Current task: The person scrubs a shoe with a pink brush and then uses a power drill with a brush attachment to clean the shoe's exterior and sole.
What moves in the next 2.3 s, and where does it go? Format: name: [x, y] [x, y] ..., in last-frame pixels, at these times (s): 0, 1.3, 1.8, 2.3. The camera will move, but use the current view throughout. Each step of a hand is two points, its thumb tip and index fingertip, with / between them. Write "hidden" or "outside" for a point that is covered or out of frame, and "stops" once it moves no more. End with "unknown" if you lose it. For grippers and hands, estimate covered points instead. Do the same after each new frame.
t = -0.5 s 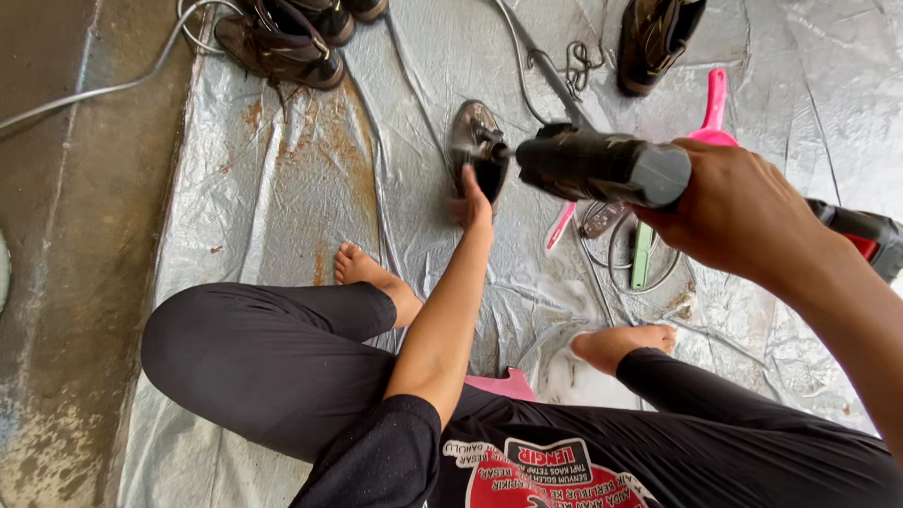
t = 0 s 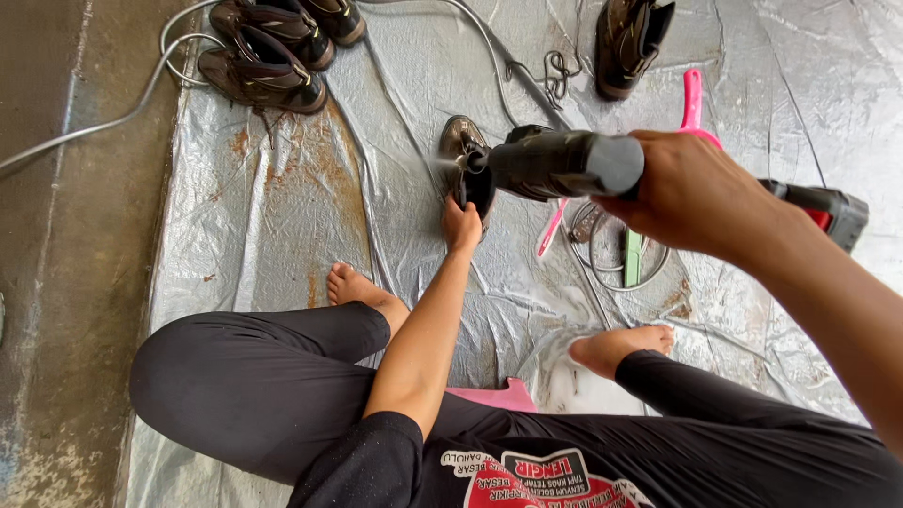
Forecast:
black and red cordless power tool: [635, 178] [649, 253] [667, 243] [617, 262]
left hand: [468, 205]/[456, 191] [481, 184]/[467, 175] [478, 165]/[455, 153] [449, 158]/[441, 154]
right hand: [603, 197]/[611, 180] [608, 220]/[630, 254] [601, 228]/[627, 257] [582, 261]/[602, 245]

